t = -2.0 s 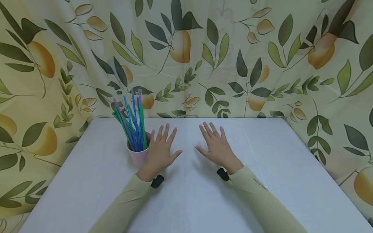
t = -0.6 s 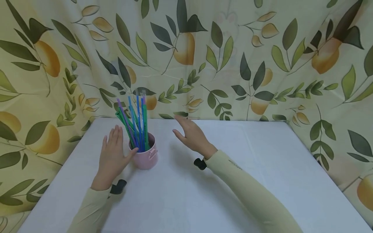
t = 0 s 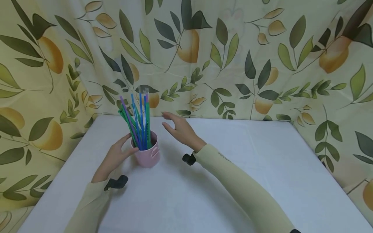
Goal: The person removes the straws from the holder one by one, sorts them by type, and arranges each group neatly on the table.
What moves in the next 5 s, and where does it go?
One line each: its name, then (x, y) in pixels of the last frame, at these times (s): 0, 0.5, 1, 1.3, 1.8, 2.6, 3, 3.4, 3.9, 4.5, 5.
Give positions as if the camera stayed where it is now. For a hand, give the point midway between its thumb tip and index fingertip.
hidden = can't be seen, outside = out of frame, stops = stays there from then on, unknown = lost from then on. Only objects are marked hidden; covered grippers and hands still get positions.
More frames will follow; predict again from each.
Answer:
green wrapped straw: (148, 127) (148, 127) (148, 127) (148, 127) (148, 127) (147, 126) (147, 126) (148, 126) (149, 126) (151, 125) (155, 121)
right hand: (168, 118) (162, 120) (158, 123) (155, 125) (154, 124) (154, 124) (154, 124) (154, 123) (155, 125) (157, 126) (162, 120)

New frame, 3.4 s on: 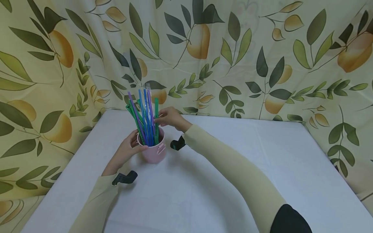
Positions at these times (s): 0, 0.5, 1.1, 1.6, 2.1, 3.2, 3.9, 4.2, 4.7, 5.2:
green wrapped straw: (156, 123) (157, 124) (159, 123) (164, 119) (169, 111) (202, 121) (240, 130) (253, 131) (268, 135) (277, 147)
right hand: (161, 120) (162, 122) (164, 123) (169, 117) (176, 106) (207, 115) (246, 123) (258, 122) (274, 126) (282, 137)

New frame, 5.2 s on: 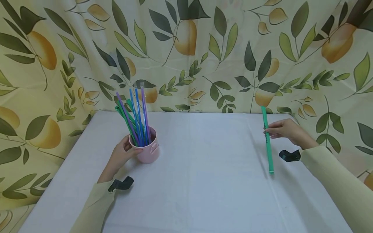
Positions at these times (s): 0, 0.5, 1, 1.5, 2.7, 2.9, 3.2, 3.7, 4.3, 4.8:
green wrapped straw: (268, 140) (270, 142) (269, 146) (267, 148) (263, 150) stops
right hand: (271, 130) (273, 134) (272, 137) (271, 138) (266, 142) (265, 142) (265, 143) (266, 142) (268, 134) (262, 119)

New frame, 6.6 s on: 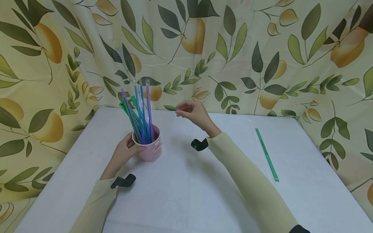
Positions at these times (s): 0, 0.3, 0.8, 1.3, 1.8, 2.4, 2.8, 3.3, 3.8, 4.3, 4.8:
purple wrapped straw: (149, 113) (149, 113) (149, 113) (149, 113) (149, 113) (150, 114) (151, 114) (156, 112) (157, 112) (163, 101) (171, 90)
right hand: (183, 111) (172, 109) (160, 111) (157, 113) (156, 114) (156, 114) (157, 114) (161, 112) (163, 111) (169, 98) (178, 84)

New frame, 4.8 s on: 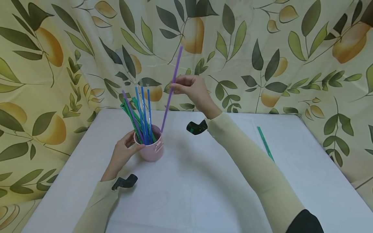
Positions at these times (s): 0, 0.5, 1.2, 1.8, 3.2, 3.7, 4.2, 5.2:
purple wrapped straw: (171, 90) (184, 86) (193, 99) (203, 107) (229, 127) (235, 133) (237, 138) (237, 144)
right hand: (178, 85) (190, 80) (198, 94) (208, 102) (234, 119) (240, 124) (241, 128) (242, 133)

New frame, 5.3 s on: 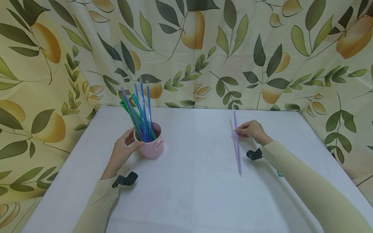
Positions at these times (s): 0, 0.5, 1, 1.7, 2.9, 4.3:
right hand: (242, 131) (240, 135) (240, 136) (242, 136) (232, 106) (176, 102)

